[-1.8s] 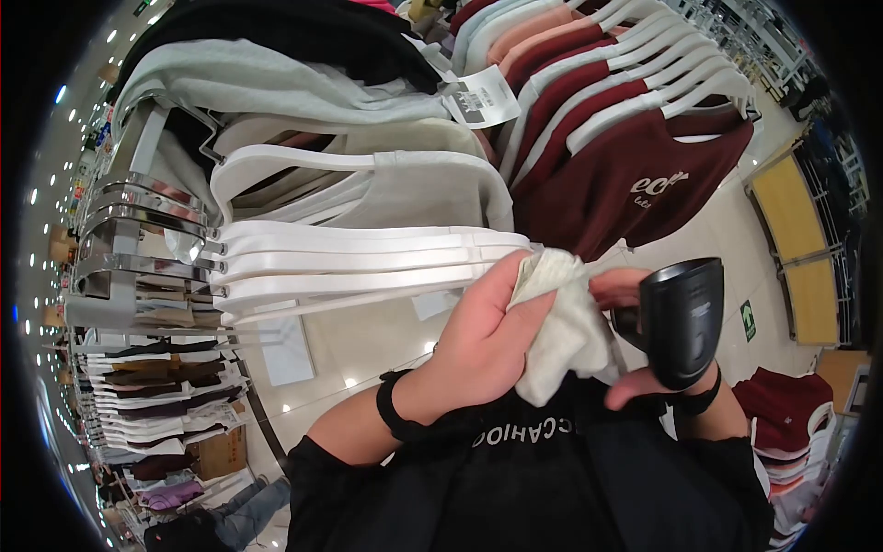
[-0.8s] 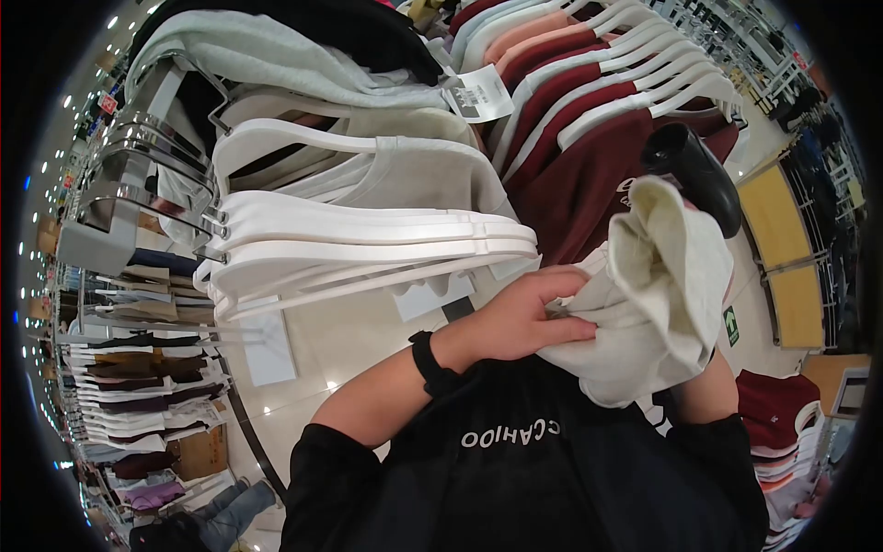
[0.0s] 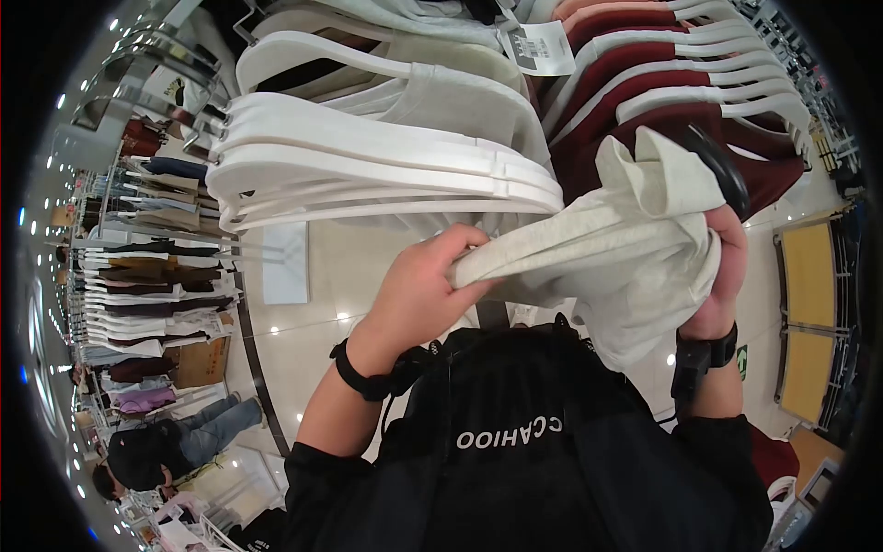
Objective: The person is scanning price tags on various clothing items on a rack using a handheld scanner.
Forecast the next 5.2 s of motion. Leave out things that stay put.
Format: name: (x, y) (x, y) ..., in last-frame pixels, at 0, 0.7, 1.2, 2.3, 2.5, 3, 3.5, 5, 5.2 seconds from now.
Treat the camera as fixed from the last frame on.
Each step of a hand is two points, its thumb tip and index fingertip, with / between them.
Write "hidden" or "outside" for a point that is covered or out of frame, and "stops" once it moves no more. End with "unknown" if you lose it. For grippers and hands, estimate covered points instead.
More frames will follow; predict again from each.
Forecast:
black handheld barcode scanner: (720, 168) (800, 324) (781, 287) (692, 274) (605, 333) (642, 299) (590, 305) (744, 258) (690, 269)
cream T-shirt: (628, 248) (556, 311) (554, 296) (556, 275) (530, 329) (494, 321) (442, 333) (339, 295) (345, 300)
white plastic hanger: (345, 184) (345, 184) (345, 184) (345, 184) (345, 184) (345, 184) (345, 184) (511, 246) (473, 287)
left hand: (491, 281)/(483, 250) (383, 284)/(395, 279) (374, 250)/(388, 240) (487, 292)/(500, 291) (525, 336)/(538, 324) (410, 301)/(412, 288) (377, 324)/(393, 327) (324, 293)/(342, 297) (342, 310)/(357, 314)
right hand: (707, 204)/(663, 161) (773, 321)/(754, 276) (752, 293)/(738, 249) (633, 299)/(656, 260) (553, 363)/(565, 305) (577, 324)/(578, 288) (573, 350)/(559, 270) (692, 280)/(694, 244) (644, 286)/(638, 260)

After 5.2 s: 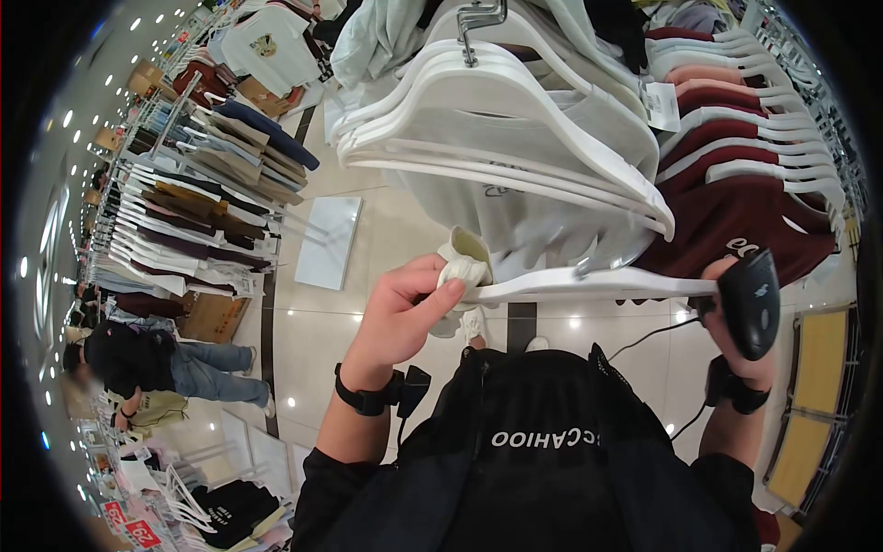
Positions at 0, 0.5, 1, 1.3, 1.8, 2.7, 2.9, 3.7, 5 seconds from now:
black handheld barcode scanner: (749, 302) (637, 334) (580, 282) (561, 266) (637, 282) (638, 347) (692, 329) (746, 317) (751, 295)
cream T-shirt: (462, 273) (507, 300) (511, 345) (519, 339) (535, 311) (531, 311) (543, 306) (588, 306) (590, 285)
white plastic hanger: (593, 284) (519, 323) (583, 405) (564, 394) (530, 321) (556, 340) (594, 296) (638, 273) (593, 221)
left hand: (459, 281)/(468, 290) (507, 342)/(501, 305) (551, 419)/(548, 391) (539, 408)/(539, 376) (526, 335)/(521, 311) (553, 369)/(551, 313) (525, 345)/(521, 275) (492, 276)/(498, 257) (511, 234)/(513, 234)
right hand: (713, 314)/(713, 290) (619, 363)/(621, 317) (570, 337)/(572, 298) (565, 302)/(566, 277) (619, 313)/(618, 301) (643, 346)/(647, 311) (674, 343)/(681, 302) (718, 319)/(725, 278) (725, 311)/(737, 273)

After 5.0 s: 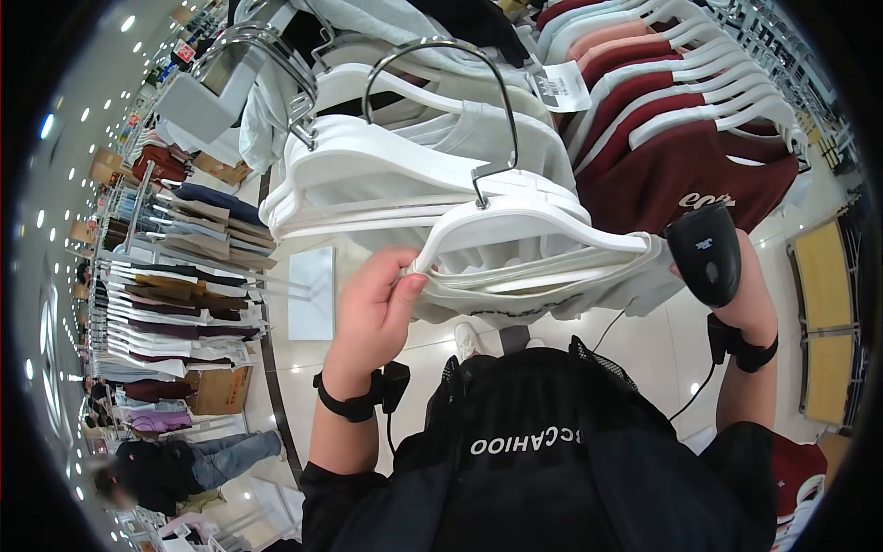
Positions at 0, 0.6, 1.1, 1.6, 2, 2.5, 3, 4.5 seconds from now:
black handheld barcode scanner: (705, 254) (703, 290) (720, 287) (652, 143) (538, 96) (607, 128) outside hidden
cream T-shirt: (545, 286) (542, 299) (632, 299) (526, 184) (401, 213) (388, 238) (492, 152) (492, 152)
white plastic hanger: (517, 228) (571, 275) (625, 251) (478, 109) (380, 100) (416, 95) (390, 93) (390, 93)
black T-shirt: (476, 25) (476, 25) (476, 25) (476, 25) (476, 25) (476, 25) (476, 25) (747, 65)
white plastic hanger: (393, 172) (393, 172) (393, 206) (389, 199) (374, 196) (370, 182) stops
bunch of white hangers: (400, 149) (400, 149) (397, 181) (399, 168) (375, 166) (379, 158) (385, 154) (385, 154)
left hand: (422, 270)/(428, 268) (348, 220)/(291, 199) (311, 186)/(297, 178) (324, 209)/(304, 189) (314, 227)/(302, 194) (273, 196)/(282, 187) (315, 269)/(318, 262) (416, 293)/(418, 284)
right hand: (680, 279)/(682, 236) (688, 306)/(683, 269) (713, 289)/(705, 264) (639, 168)/(631, 122) (528, 131)/(528, 93) (572, 143)/(579, 114) outside unknown

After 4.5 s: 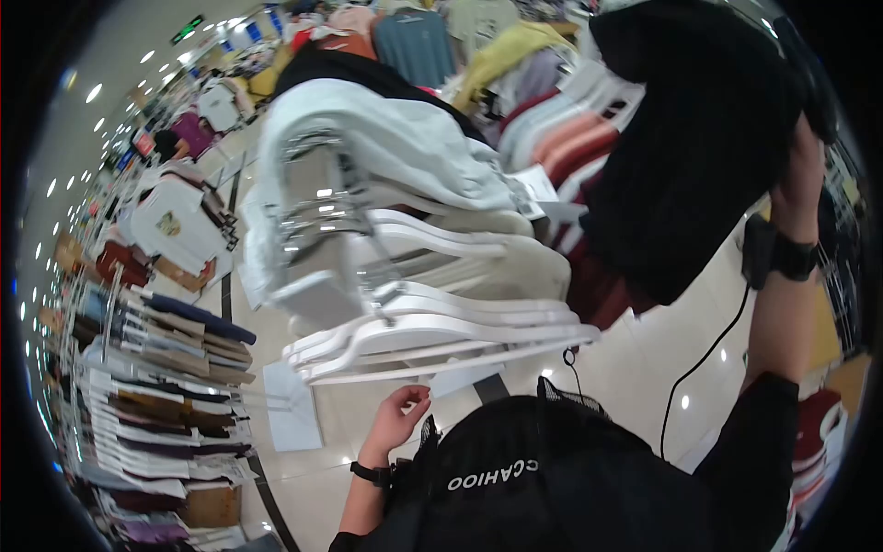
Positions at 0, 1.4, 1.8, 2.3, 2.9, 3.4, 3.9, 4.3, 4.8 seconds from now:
black handheld barcode scanner: (810, 83) (645, 363) (713, 310) (699, 311) (574, 375) (597, 366) (572, 382) (585, 367) (643, 325)
black T-shirt: (690, 145) (552, 390) (586, 370) (537, 370) (492, 403) (479, 411) (492, 406) (476, 399) (458, 400)
left hand: (426, 399)/(425, 389) (554, 360)/(563, 359) (503, 395)/(504, 390) (447, 394)/(426, 397) (473, 418)/(457, 416) (412, 431)/(398, 429) (436, 430)/(431, 423) (402, 412)/(411, 405) (414, 419)/(423, 425)
right hand: (791, 96)/(774, 64) (599, 386)/(604, 355) (653, 339)/(679, 318) (636, 333)/(656, 320) (545, 429)/(531, 380) (568, 379)/(555, 355) (556, 395)/(543, 371) (569, 385)/(560, 359) (598, 344)/(586, 323)

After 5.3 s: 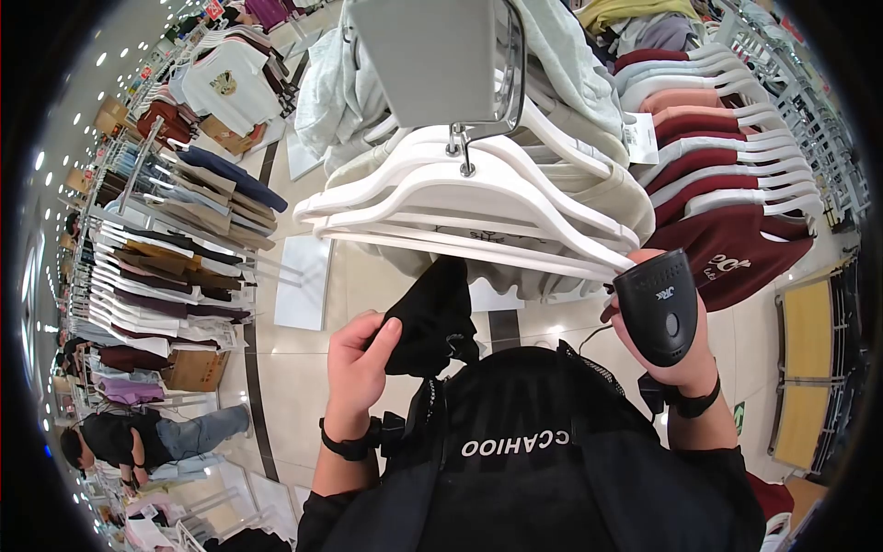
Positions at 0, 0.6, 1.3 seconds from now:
black handheld barcode scanner: (658, 306) (752, 288) (746, 311)
black T-shirt: (430, 320) (391, 334) (392, 345)
white plastic hanger: (476, 207) (534, 227) (541, 311)
left hand: (398, 322)/(405, 328) (342, 310)/(358, 313) (358, 335)/(367, 343)
right hand: (626, 320)/(629, 272) (698, 324)/(706, 297) (694, 343)/(701, 322)

